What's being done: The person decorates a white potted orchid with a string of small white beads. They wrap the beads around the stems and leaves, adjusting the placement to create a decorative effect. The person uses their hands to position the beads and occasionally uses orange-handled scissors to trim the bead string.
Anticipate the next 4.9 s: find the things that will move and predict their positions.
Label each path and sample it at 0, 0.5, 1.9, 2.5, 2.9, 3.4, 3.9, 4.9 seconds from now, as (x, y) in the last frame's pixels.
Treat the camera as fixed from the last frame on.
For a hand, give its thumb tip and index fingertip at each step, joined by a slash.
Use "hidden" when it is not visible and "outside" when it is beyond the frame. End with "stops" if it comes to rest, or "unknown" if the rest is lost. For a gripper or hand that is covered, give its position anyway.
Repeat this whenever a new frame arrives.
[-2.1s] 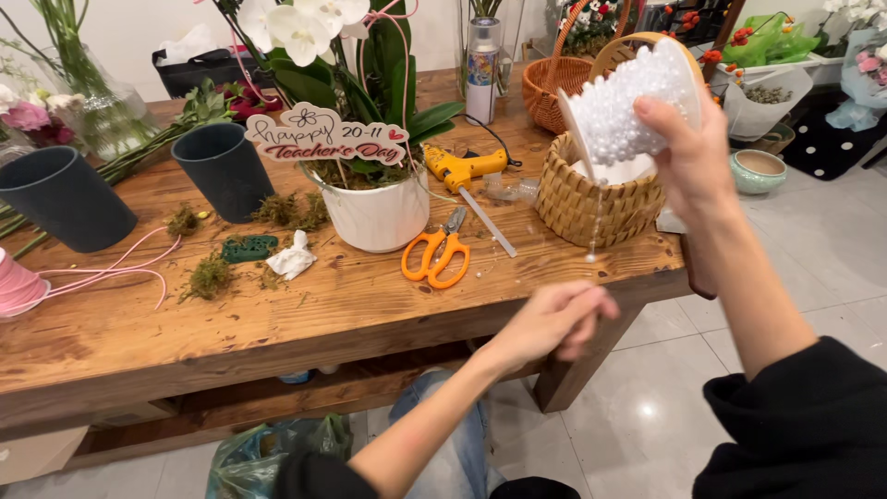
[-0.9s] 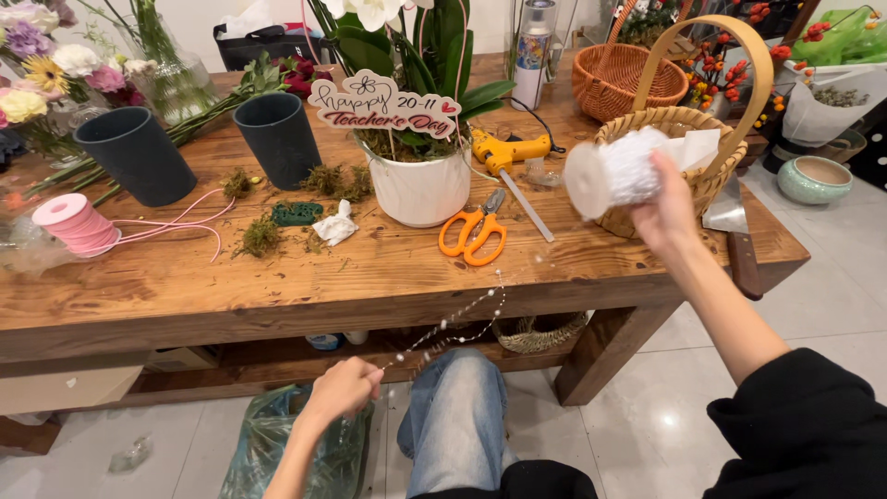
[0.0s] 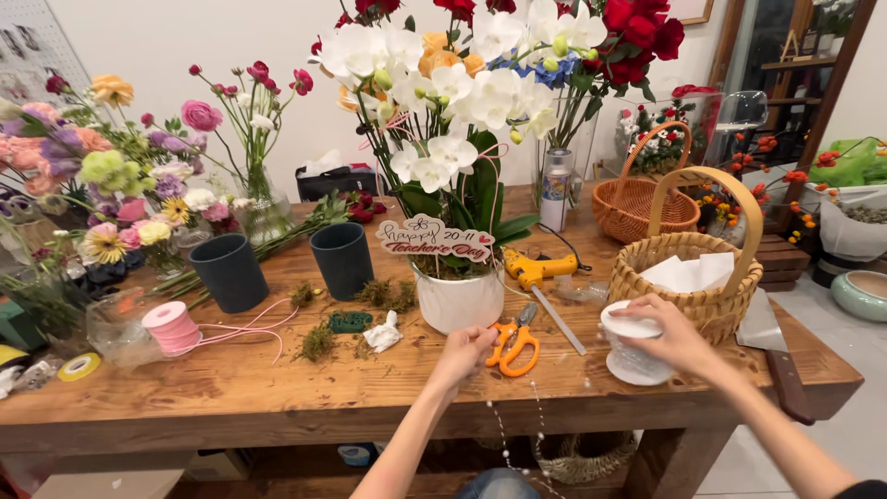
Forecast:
orange-handled scissors: (516, 344) (516, 344) (571, 389) (565, 375) (565, 377) (547, 359) stops
strand of small white beads: (502, 441) (467, 428) (449, 427) (437, 435) (455, 417) (478, 415) (356, 403) (404, 403)
left hand: (499, 330)/(505, 348) (495, 343)/(493, 362) (479, 333)/(483, 344) (484, 334)/(488, 341) (468, 325)/(471, 333) (489, 275)/(498, 282) (120, 408)/(124, 429) (400, 296)/(404, 313)
right hand: (606, 340)/(600, 312) (519, 319)/(509, 302) (570, 330)/(539, 391) (563, 323)/(533, 381) (549, 336)/(533, 382) (436, 440)/(420, 397) (611, 320)/(649, 349) (537, 271)/(535, 286)

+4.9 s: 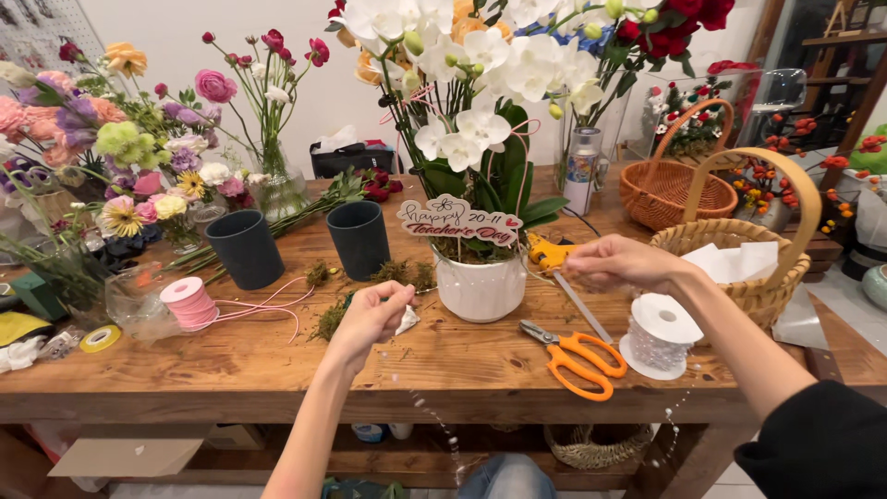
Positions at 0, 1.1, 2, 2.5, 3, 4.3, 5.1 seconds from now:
strand of small white beads: (419, 402) (430, 404) (382, 370) (387, 352) (401, 365) (422, 350) (435, 363)
left hand: (417, 289)/(420, 307) (432, 300)/(434, 312) (373, 275)/(381, 283) (400, 284)/(402, 299) (405, 282)/(411, 293) (414, 276)/(420, 280) (430, 240)/(431, 245)
right hand: (567, 266)/(564, 283) (527, 241)/(524, 233) (554, 213)/(551, 221) (506, 180)/(506, 188) (496, 189)/(490, 192) (492, 178)/(493, 192) (550, 191)/(527, 196)

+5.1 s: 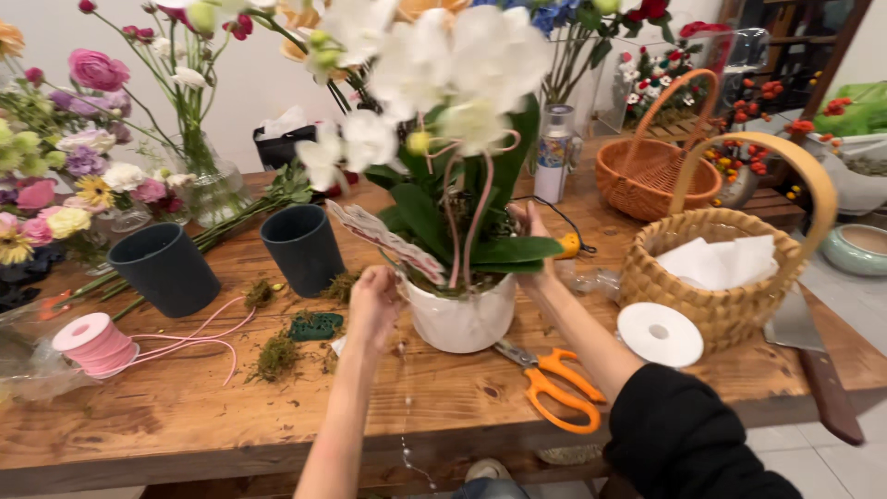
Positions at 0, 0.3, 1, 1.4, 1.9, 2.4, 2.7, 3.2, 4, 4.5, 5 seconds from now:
right hand: (530, 186)/(503, 191) (531, 181)/(531, 167) (520, 156)/(523, 149) (506, 152)/(497, 149) (476, 163)/(482, 170) (496, 184)/(496, 201) (502, 189)/(515, 202) (488, 191)/(475, 180) (503, 144)/(493, 140) (441, 204)/(451, 205) (474, 185)/(467, 216)

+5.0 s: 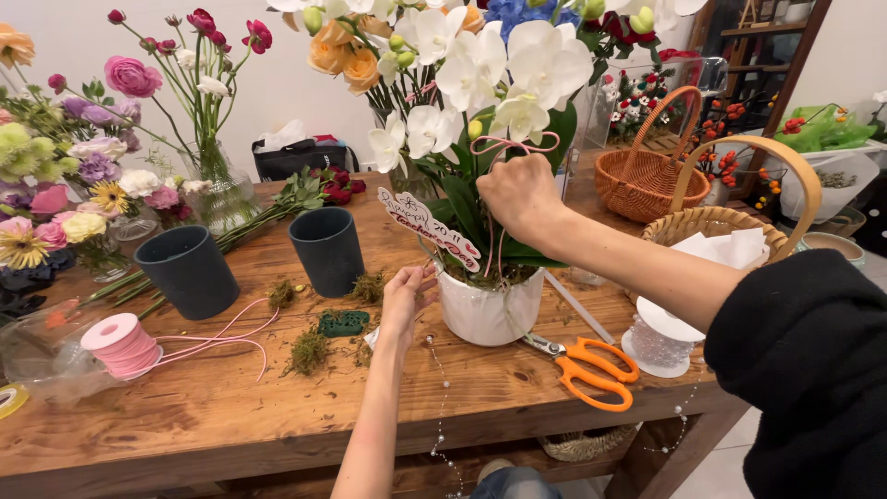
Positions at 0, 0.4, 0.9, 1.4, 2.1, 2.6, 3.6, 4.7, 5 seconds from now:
strand of small white beads: (445, 385) (445, 386) (444, 388) (422, 392) (426, 407) (443, 415) (454, 426) (466, 416) (496, 416)
white potted orchid: (491, 305) (491, 305) (491, 305) (491, 305) (491, 305) (490, 304) (513, 306) stops
left hand: (424, 264)/(432, 269) (423, 266)/(431, 272) (417, 267)/(426, 272) (382, 271)/(391, 276) (393, 276)/(398, 278) (437, 271)/(435, 277) (514, 276)/(503, 278) (536, 229)/(523, 232) (529, 250)/(518, 253)
right hand: (512, 184)/(508, 211) (490, 195)/(490, 212) (505, 197)/(507, 205) (593, 207)/(601, 243) (559, 279)/(565, 262) (515, 298)/(549, 267) (520, 261)/(517, 254) (533, 256)/(531, 245) (529, 244)/(527, 237)

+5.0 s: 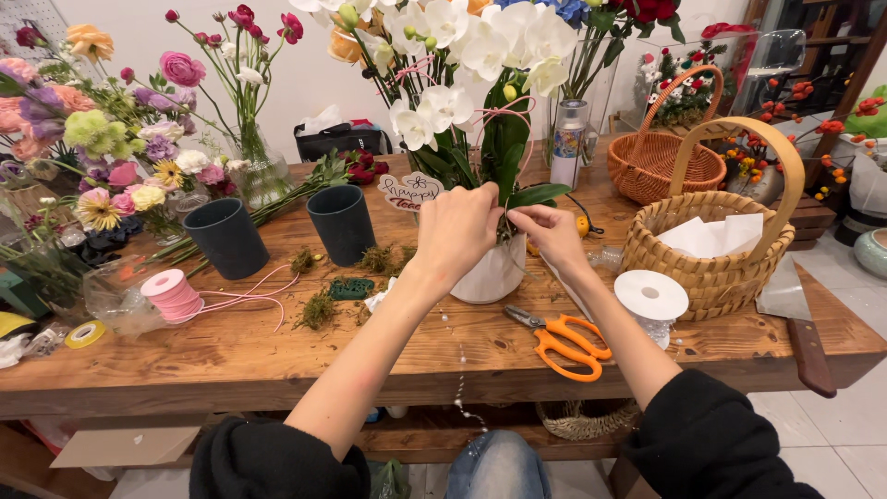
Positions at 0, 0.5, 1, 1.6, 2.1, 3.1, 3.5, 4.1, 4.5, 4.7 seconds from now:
strand of small white beads: (462, 360) (448, 370) (447, 356) (408, 363) (415, 377) (391, 328) (427, 332) (396, 332) stops
left hand: (497, 215)/(488, 218) (501, 215)/(490, 217) (481, 177)/(475, 184) (437, 191)/(441, 195) (456, 180)/(455, 178) (439, 126)/(440, 123) (413, 135)/(415, 128) (421, 141)/(417, 141) (418, 146)/(418, 144) (409, 154)/(408, 150)
right hand: (503, 211)/(506, 206) (522, 186)/(521, 184) (539, 186)/(539, 174) (496, 226)/(491, 219) (489, 229)/(486, 224) (485, 233)/(487, 233) stops

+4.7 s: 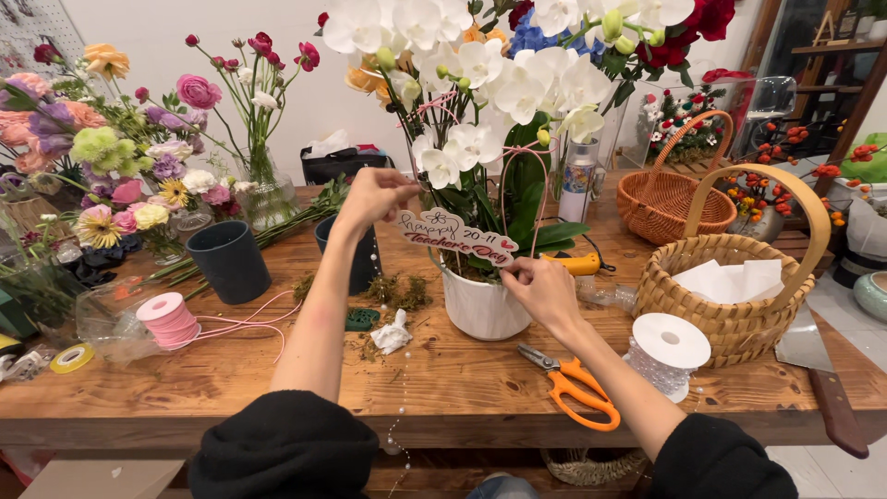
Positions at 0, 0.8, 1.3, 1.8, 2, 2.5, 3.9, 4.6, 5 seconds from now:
strand of small white beads: (406, 371) (394, 373) (391, 376) (411, 390) (416, 383) (417, 376) (404, 382) (419, 389) (426, 390)
left hand: (428, 190)/(426, 186) (415, 187)/(415, 185) (425, 166)/(431, 159) (420, 188)/(430, 187) (435, 182)/(437, 181) (430, 183)/(432, 180) (426, 188)/(423, 186) (426, 215)/(433, 205) (430, 244)/(437, 243)
right hand: (498, 276)/(500, 277) (542, 288)/(539, 283) (543, 274)/(538, 271) (540, 282)/(534, 277) (540, 284)/(535, 278) (538, 290)/(533, 287) (463, 265)/(462, 262) (483, 267)/(480, 277) (528, 327)/(527, 307)

